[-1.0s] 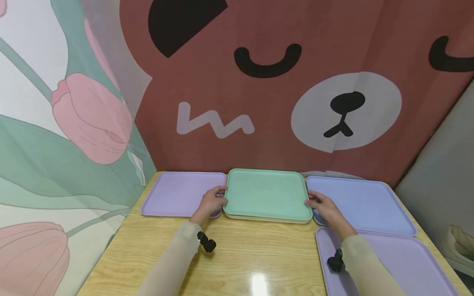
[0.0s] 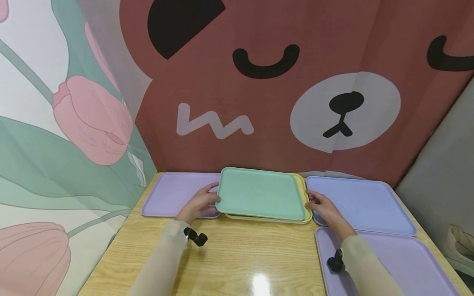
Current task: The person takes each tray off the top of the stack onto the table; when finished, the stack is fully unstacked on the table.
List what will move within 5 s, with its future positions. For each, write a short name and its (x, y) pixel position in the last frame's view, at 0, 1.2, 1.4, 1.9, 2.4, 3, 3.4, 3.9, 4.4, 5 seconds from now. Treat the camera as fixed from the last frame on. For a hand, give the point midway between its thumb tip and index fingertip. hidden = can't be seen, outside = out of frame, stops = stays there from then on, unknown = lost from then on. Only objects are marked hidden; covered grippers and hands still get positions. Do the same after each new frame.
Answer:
mint green tray: (260, 194) (241, 200) (236, 202) (222, 208) (213, 213) (200, 222) (192, 227) (184, 236) (177, 243) (169, 252)
left hand: (222, 191) (202, 198) (197, 201) (180, 208) (171, 213) (156, 222) (146, 227) (136, 234) (127, 241) (117, 251)

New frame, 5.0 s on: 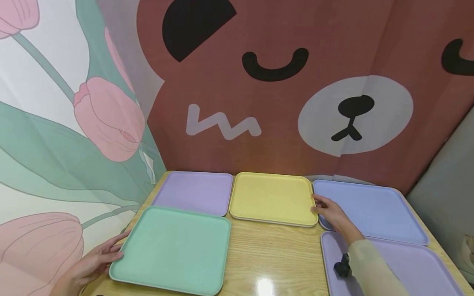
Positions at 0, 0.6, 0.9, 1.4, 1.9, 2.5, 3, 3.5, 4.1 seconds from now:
left hand: (126, 244) (129, 243) (127, 242) (140, 226) (182, 208) (206, 198) (223, 192) (234, 193) (234, 196)

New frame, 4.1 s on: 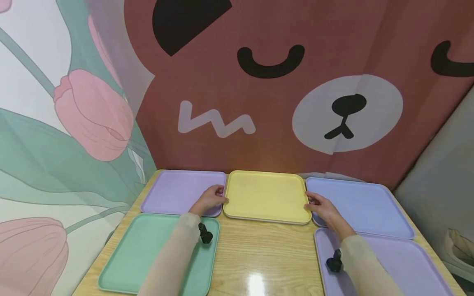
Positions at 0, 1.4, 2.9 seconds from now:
right hand: (308, 200) (309, 195) (318, 201)

